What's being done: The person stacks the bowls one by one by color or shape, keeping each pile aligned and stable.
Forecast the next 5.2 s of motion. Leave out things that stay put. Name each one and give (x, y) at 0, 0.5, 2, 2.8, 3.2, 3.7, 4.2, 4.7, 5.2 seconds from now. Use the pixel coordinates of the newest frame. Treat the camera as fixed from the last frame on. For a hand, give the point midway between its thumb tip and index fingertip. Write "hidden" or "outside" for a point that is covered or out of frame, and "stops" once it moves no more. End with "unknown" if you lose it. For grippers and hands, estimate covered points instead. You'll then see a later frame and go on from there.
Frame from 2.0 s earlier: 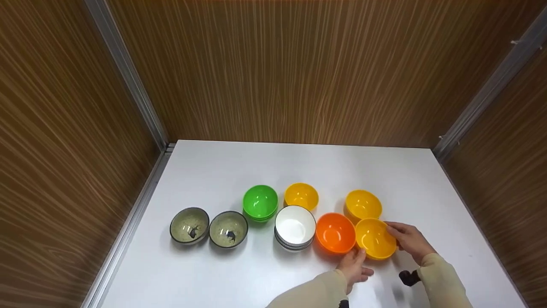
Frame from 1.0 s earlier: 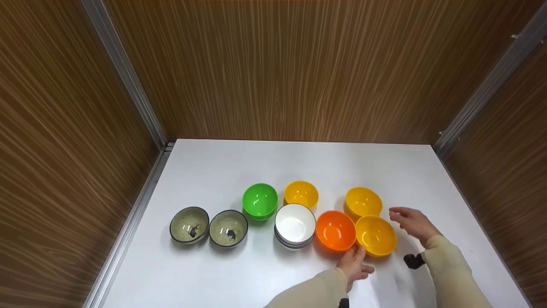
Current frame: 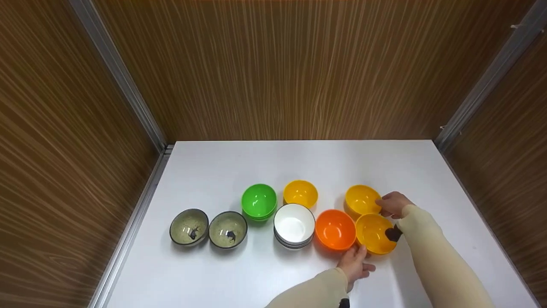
yellow plastic bowl: (363, 201) (361, 201) (388, 216) (380, 229) stops
left hand: (369, 243) (369, 243) (369, 244) (368, 243) (367, 243) (368, 244) (368, 244) (374, 256) (390, 262)
right hand: (382, 200) (381, 202) (394, 199) (388, 210) (386, 212) (386, 214) (387, 214) (386, 214) (392, 211)

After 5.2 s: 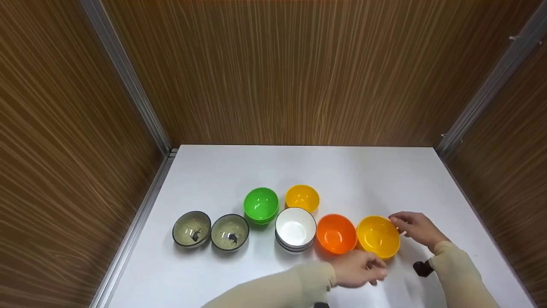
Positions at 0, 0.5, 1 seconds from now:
left hand: (390, 267) (331, 196) (291, 184)

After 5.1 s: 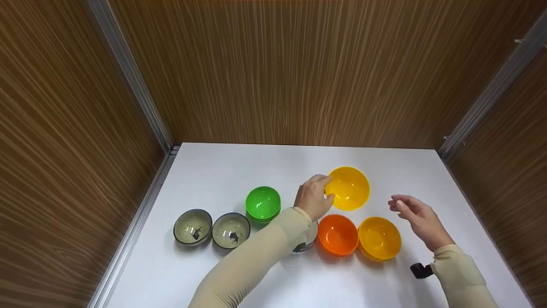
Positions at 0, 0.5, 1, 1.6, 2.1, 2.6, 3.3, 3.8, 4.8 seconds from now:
yellow plastic bowl: hidden (366, 203) (374, 210) (394, 226) (409, 236) (410, 243) (399, 240) (394, 240) (387, 239)

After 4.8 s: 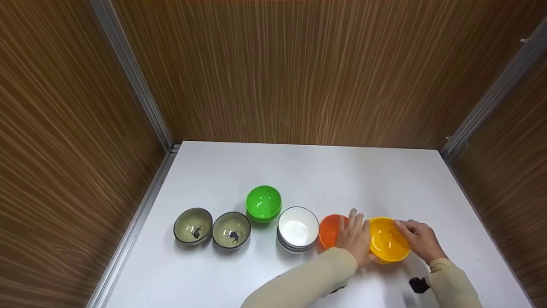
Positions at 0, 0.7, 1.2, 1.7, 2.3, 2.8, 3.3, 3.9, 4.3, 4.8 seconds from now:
left hand: (378, 236) (377, 236) (379, 236) (380, 236) (380, 236) (374, 223) (311, 199) (182, 197) (138, 224) (155, 228)
right hand: (397, 221) (395, 219) (395, 219) (395, 219) (396, 219) (404, 212) (402, 207) (389, 210) (364, 216) (287, 239)

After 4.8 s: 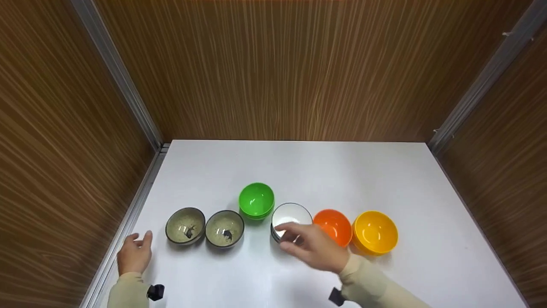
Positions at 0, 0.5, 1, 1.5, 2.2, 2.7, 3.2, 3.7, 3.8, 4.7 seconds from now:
gray-green patterned ceramic bowl: (185, 226) (185, 226) (185, 225) (185, 226) (178, 221) (198, 219) (213, 219) (221, 220) (223, 221) (223, 225)
left hand: (147, 230) (172, 224) (176, 230) (176, 231) (168, 226) (185, 217) (200, 217) (208, 216) (210, 216) (211, 219)
right hand: (281, 236) (250, 255) (247, 244) (244, 239) (245, 230) (246, 228) stops

